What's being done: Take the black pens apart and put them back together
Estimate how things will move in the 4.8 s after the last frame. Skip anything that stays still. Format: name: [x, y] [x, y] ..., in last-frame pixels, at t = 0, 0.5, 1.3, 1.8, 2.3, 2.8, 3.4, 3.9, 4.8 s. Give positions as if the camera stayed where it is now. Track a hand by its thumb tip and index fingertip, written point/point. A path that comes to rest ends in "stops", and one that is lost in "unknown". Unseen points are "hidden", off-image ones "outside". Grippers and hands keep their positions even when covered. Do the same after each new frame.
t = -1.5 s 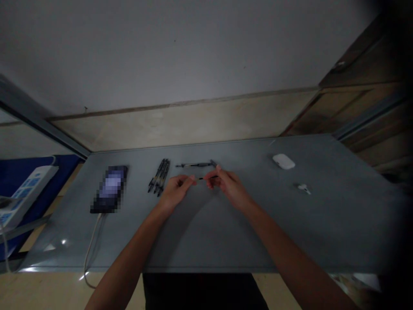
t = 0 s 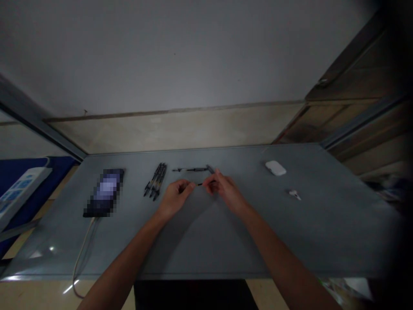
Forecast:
left hand: [196, 184]/[193, 191] [193, 180]/[188, 195] [194, 182]/[192, 191] [198, 187]/[193, 191] [195, 186]/[192, 190] [192, 181]/[190, 191] [188, 178]/[186, 191] [185, 175]/[186, 188] [186, 177]/[184, 187]
right hand: [216, 168]/[205, 185] [215, 169]/[201, 184] [214, 170]/[201, 182] [211, 171]/[202, 183] [209, 172]/[198, 183] [210, 172]/[196, 182] [208, 173]/[194, 182] [211, 172]/[196, 182] [224, 163]/[203, 165]

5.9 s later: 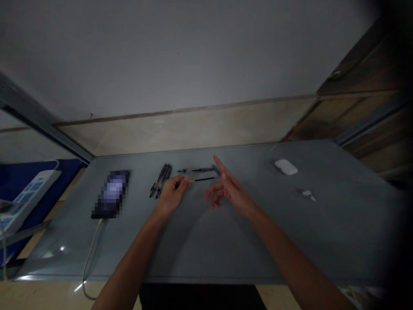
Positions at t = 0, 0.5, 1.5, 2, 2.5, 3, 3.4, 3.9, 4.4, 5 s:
black retractable pen: [195, 181] [195, 183] [197, 186] [198, 188] [202, 187] [202, 189] [199, 196] [193, 190] [194, 191] [195, 187]
black pen barrel: [217, 170] [217, 170] [217, 170] [217, 170] [217, 170] [217, 170] [217, 170] [222, 169] [225, 169] [215, 177]
left hand: [190, 177]/[189, 188] [190, 178]/[189, 189] [197, 183]/[193, 193] [197, 183]/[195, 193] [201, 186]/[197, 192] [201, 192]/[200, 192] [205, 196]/[202, 194] [201, 187]/[192, 200] [202, 189]/[191, 201] [198, 186]/[188, 196]
right hand: [221, 171]/[213, 160] [226, 167]/[202, 174] [218, 172]/[205, 185] [217, 173]/[209, 188] [219, 171]/[208, 184] [207, 182]/[199, 186] [197, 206]/[190, 179] [213, 180]/[207, 168] [224, 171]/[224, 171] [217, 176]/[215, 174]

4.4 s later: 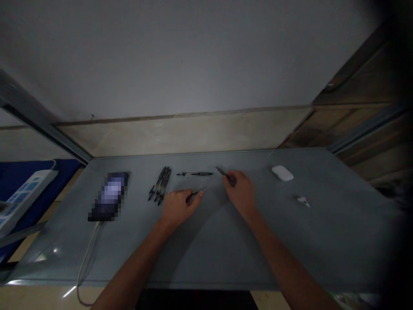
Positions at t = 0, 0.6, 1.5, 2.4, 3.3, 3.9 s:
black retractable pen: [193, 195] [194, 191] [203, 194] [203, 195] [201, 197] [202, 198]
black pen barrel: [225, 174] [214, 182] [217, 192] [215, 192] [214, 195] [215, 196]
left hand: [202, 193]/[190, 205] [198, 190]/[187, 200] [202, 198]/[201, 194] [202, 198]/[202, 195] [204, 200]/[196, 197] [205, 201]/[196, 198]
right hand: [223, 175]/[223, 176] [217, 181]/[214, 179] [205, 190]/[209, 200] [204, 192]/[209, 200] [202, 195]/[204, 199] [203, 191]/[212, 203]

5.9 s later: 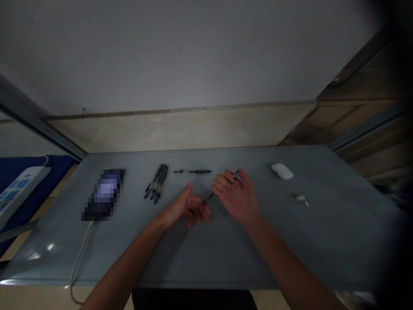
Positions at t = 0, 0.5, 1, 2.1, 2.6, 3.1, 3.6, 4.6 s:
black retractable pen: [219, 189] [218, 190] [219, 189] [217, 190] [217, 190] [218, 190] [217, 188] [192, 179]
left hand: [190, 181]/[209, 215] [190, 181]/[208, 214] [189, 180]/[207, 212] [189, 181]/[206, 214] [189, 181]/[207, 213] [190, 181]/[208, 213] [202, 189]/[207, 212] [177, 171]/[180, 182]
right hand: [235, 170]/[236, 184] [236, 169]/[237, 184] [237, 170]/[237, 184] [235, 170]/[236, 184] [237, 168]/[236, 184] [240, 167]/[236, 184] [236, 168]/[236, 184] [209, 180]/[208, 191]

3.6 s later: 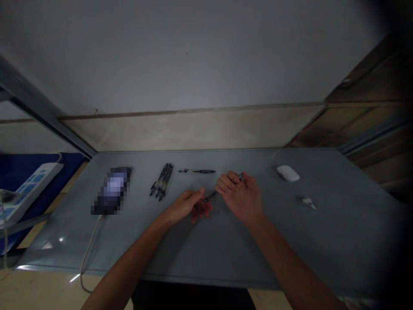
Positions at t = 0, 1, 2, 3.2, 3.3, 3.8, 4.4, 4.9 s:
black retractable pen: [221, 188] [197, 178] [175, 174] hidden hidden hidden hidden hidden
black retractable pen: [197, 171] [197, 171] [197, 171] [197, 171] [197, 171] [205, 167] [197, 176] [200, 189]
left hand: [207, 188]/[211, 211] [182, 170]/[185, 181] [178, 177]/[175, 174] [176, 179]/[177, 177] [175, 178]/[177, 176] [185, 179]/[185, 168] [190, 180]/[191, 167] [200, 192]/[200, 186]
right hand: [241, 169]/[241, 184] [213, 180]/[212, 190] [200, 190]/[205, 201] [208, 183]/[204, 171] [209, 181]/[205, 170] [208, 178]/[207, 172] [210, 179]/[208, 179] [205, 194]/[200, 196]

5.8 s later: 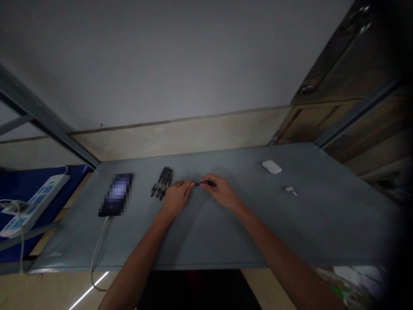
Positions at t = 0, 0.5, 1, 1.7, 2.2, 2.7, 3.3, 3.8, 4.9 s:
black pen barrel: hidden hidden hidden hidden [213, 178] [220, 170] [215, 172] [211, 173] [211, 173]
left hand: [192, 184]/[191, 187] [197, 189]/[196, 185] [193, 187]/[194, 187] [199, 190]/[197, 187] [195, 187]/[193, 190] [189, 182]/[187, 188] [195, 185]/[187, 192] [199, 190]/[194, 191] [188, 177]/[189, 186]
right hand: [201, 184]/[200, 185] [204, 181]/[201, 180] [201, 183]/[198, 181] [202, 185]/[197, 182] [208, 178]/[206, 178] [219, 170]/[219, 171] [215, 168]/[201, 175] [210, 170]/[195, 187] [215, 167]/[203, 164]

